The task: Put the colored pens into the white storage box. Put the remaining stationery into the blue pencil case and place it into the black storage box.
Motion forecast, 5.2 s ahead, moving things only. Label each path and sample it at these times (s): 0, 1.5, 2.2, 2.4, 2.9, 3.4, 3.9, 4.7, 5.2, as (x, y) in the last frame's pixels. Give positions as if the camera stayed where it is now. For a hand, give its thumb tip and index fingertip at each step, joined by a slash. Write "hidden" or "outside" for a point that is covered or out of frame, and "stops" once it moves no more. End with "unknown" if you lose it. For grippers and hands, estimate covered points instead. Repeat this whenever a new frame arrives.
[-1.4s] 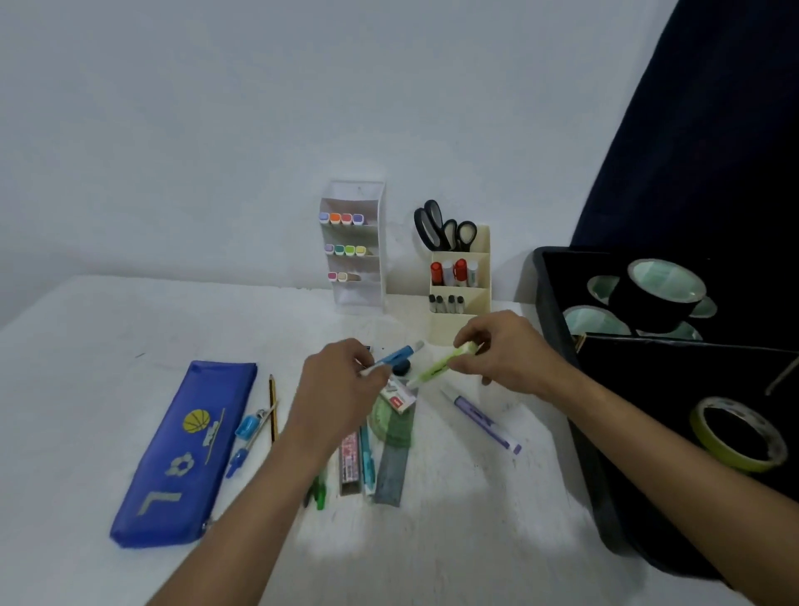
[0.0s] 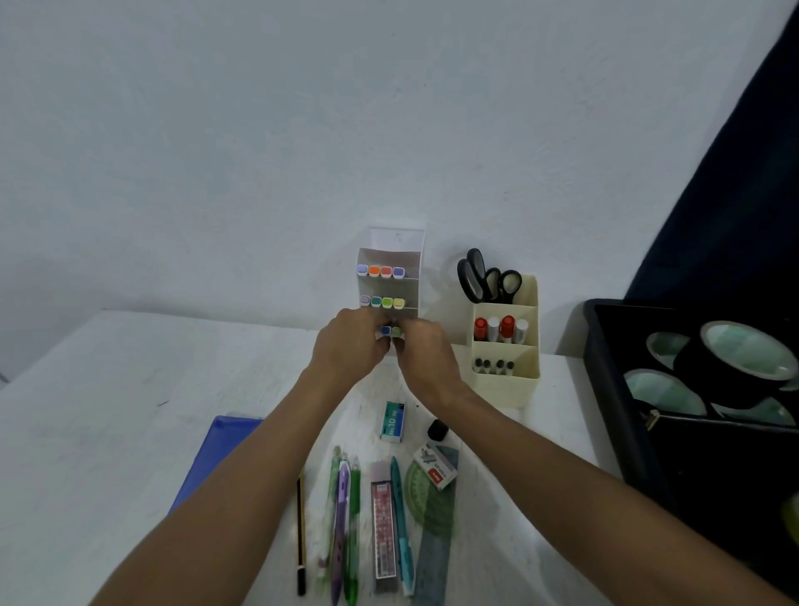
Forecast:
purple marker: hidden (535, 507) (466, 432) (428, 383) (412, 340) hidden hidden (409, 332) (409, 332)
blue pencil case: (215, 452) (215, 452) (215, 452) (215, 452) (215, 452) (215, 452) (215, 452) (215, 452) (216, 517)
left hand: (388, 327)/(389, 316) (416, 433)/(404, 403) (377, 418)/(367, 382) (373, 416)/(366, 384) (373, 414)/(364, 381) (370, 414)/(365, 383) (371, 412)/(365, 382) (317, 382)/(335, 371) (186, 507)/(163, 509)
right hand: (394, 333)/(389, 330) (528, 531)/(540, 485) (470, 427)/(453, 425) (426, 382)/(421, 374) (409, 349)/(414, 341) (406, 348)/(409, 336) (405, 343)/(405, 326) (368, 374)/(371, 359) (255, 513)/(265, 519)

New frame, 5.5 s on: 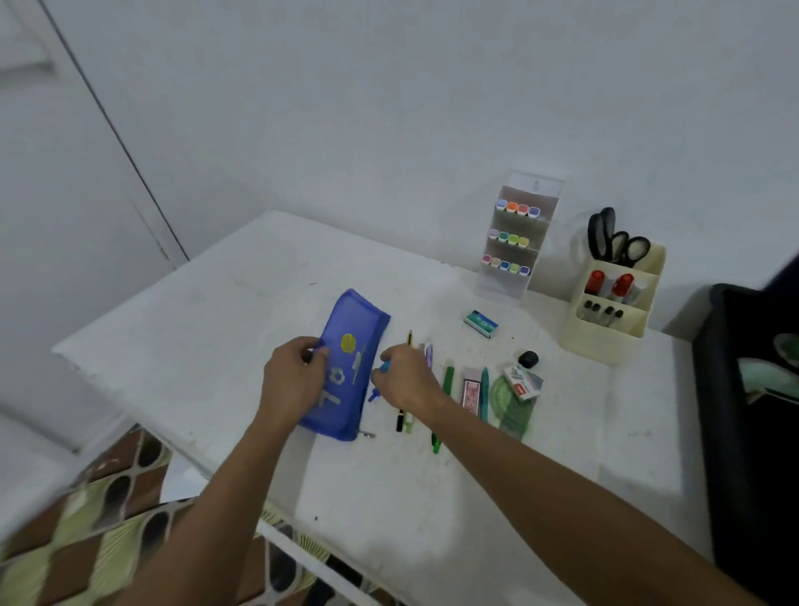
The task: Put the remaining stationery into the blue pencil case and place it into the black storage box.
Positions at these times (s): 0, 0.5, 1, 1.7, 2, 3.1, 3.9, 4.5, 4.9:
blue pencil case: (343, 366) (455, 339) (608, 401) (659, 429) (626, 429) stops
translucent gray-blue ruler: (518, 410) (518, 410) (518, 410) (549, 429) (543, 417) (630, 426) (696, 438) stops
green protractor: (509, 400) (509, 400) (509, 400) (509, 400) (509, 400) hidden hidden (551, 415) (573, 414)
white eraser with red label: (522, 381) (522, 381) (522, 381) (522, 381) (522, 381) (522, 381) (522, 381) (522, 381) (540, 395)
left hand: (322, 346)/(323, 343) (422, 335)/(423, 334) (612, 364)/(613, 389) (542, 395)/(524, 421) (536, 432)/(505, 426) (591, 402)/(583, 428) (563, 393)/(558, 389) (538, 425)/(504, 392) (524, 417)/(510, 403)
right hand: (381, 370)/(386, 372) (490, 333)/(470, 343) (606, 404)/(586, 404) (668, 396)/(645, 373) (637, 400)/(620, 374) (642, 398)/(617, 392) (648, 396)/(623, 390) (645, 398)/(623, 395) (641, 395)/(620, 390)

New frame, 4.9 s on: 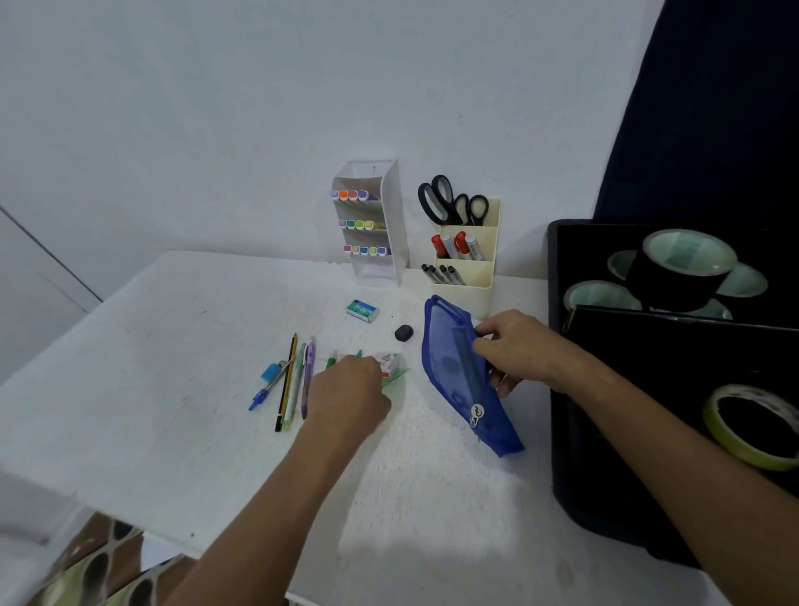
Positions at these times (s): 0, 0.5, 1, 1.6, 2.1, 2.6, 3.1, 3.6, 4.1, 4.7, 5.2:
blue pencil case: (466, 374) (455, 375) (466, 373) (458, 374) (443, 370) (454, 368) (453, 368) (443, 369) (448, 368) stops
green protractor: (391, 372) (399, 346) (449, 364) (437, 365) stops
teal pen: (340, 413) (340, 413) (340, 413) (342, 392) (353, 364) (422, 361) hidden hidden hidden hidden hidden
green pen: (331, 362) (331, 362) (331, 362) (331, 362) (331, 362) (331, 362) (331, 362) (331, 362) (310, 398) (433, 366) (451, 357)
left hand: (378, 387)/(368, 378) (388, 340)/(390, 356) (439, 356)/(430, 362) (354, 376)/(343, 370) (371, 377)/(354, 381) (436, 342)/(426, 352) (414, 334)/(423, 340) (314, 373)/(318, 373) (316, 384)/(313, 387) (436, 350)/(430, 363) (431, 340)/(432, 357)
right hand: (473, 340)/(465, 340) (469, 339)/(456, 338) (476, 335)/(464, 335) (464, 342)/(460, 335) (464, 334)/(451, 332) (470, 331)/(458, 326) (468, 333)/(456, 330) (457, 341)/(447, 329) (466, 335)/(457, 329) stops

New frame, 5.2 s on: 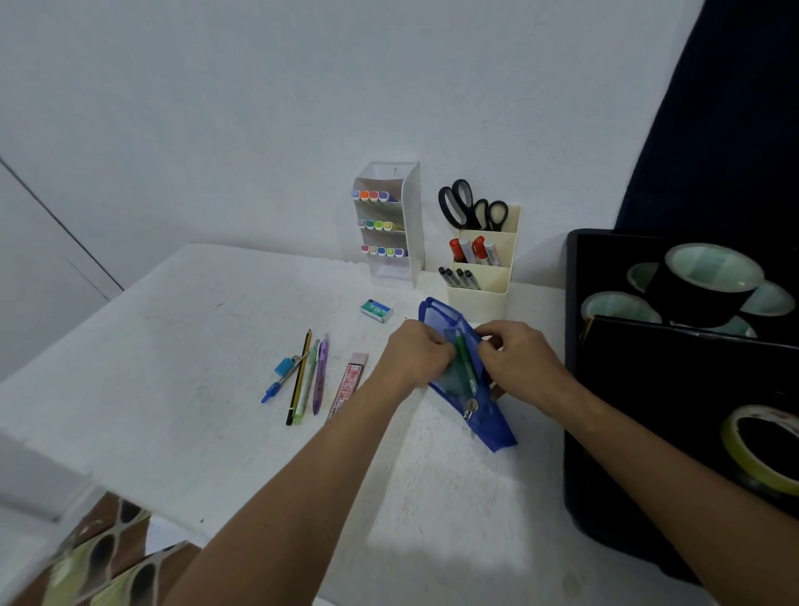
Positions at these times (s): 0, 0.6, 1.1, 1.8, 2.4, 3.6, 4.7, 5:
purple pen: (320, 375) (320, 375) (324, 360) (438, 353) (456, 364) stops
pale green and white pen: (306, 381) (306, 381) (306, 381) (306, 381) (306, 381) (342, 336) (450, 373) (450, 373)
left hand: (445, 343)/(444, 360) (315, 364)/(312, 372) (322, 378)/(318, 381) (444, 344)/(438, 363) (390, 342)/(389, 347) (341, 353)/(332, 365) (352, 350)/(353, 350) (297, 375)/(295, 380)

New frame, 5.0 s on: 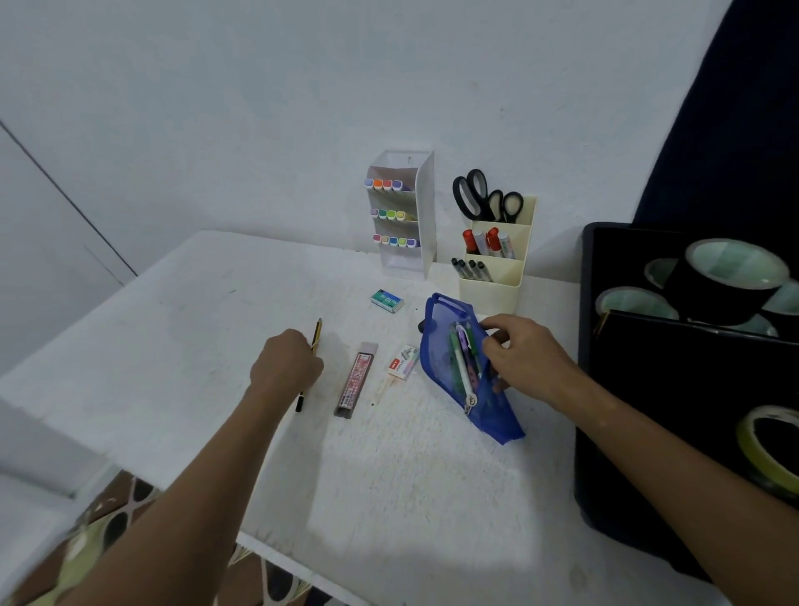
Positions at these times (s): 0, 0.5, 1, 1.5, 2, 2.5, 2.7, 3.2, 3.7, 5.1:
black and yellow pencil: (308, 365) (329, 367) (419, 350) (476, 337) (480, 348) stops
pencil lead case with pink label: (356, 380) (356, 380) (356, 380) (356, 380) (356, 380) (357, 378) (361, 376) (450, 342) (474, 349) (471, 352)
blue and metal drawing compass: (301, 363) (301, 363) (301, 363) (301, 363) (301, 363) (301, 363) (301, 363) (301, 363) (301, 363) (318, 344)
left hand: (307, 362)/(306, 368) (320, 381)/(321, 386) (418, 353)/(413, 358) (476, 353)/(476, 367) (386, 335)/(381, 326) (367, 373)/(346, 367) (375, 368)/(351, 364) (465, 322)/(440, 331) (452, 329)/(453, 351) (312, 350)/(297, 350)
right hand: (482, 334)/(477, 322) (482, 336)/(476, 324) (487, 332)/(480, 322) (487, 332)/(482, 318) (496, 325)/(488, 320) (495, 324)/(489, 318) stops

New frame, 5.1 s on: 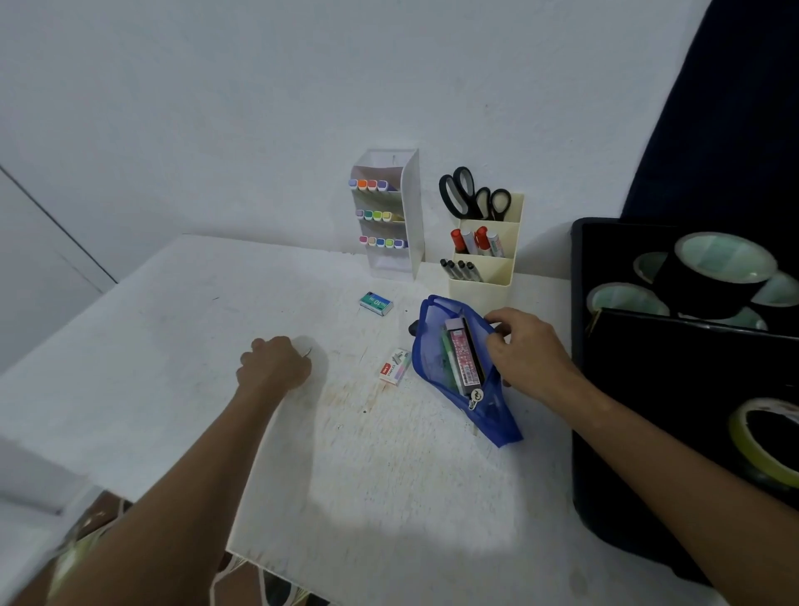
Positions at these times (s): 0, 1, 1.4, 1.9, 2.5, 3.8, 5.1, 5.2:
blue and metal drawing compass: (306, 354) (392, 343) (427, 345) (473, 349) stops
small blue sharpener: (283, 364) (283, 364) (283, 364) (283, 364) (367, 370) (455, 320) stops
small black sharpener: (415, 329) (415, 329) (415, 329) (415, 329) (415, 329) hidden (422, 310) hidden
left hand: (301, 358)/(285, 358) (398, 311)/(385, 318) (461, 329)/(458, 343) (435, 322)/(436, 328) (365, 370)/(366, 348) (421, 316)/(422, 305) (431, 308)/(415, 317) (453, 338)/(439, 344)

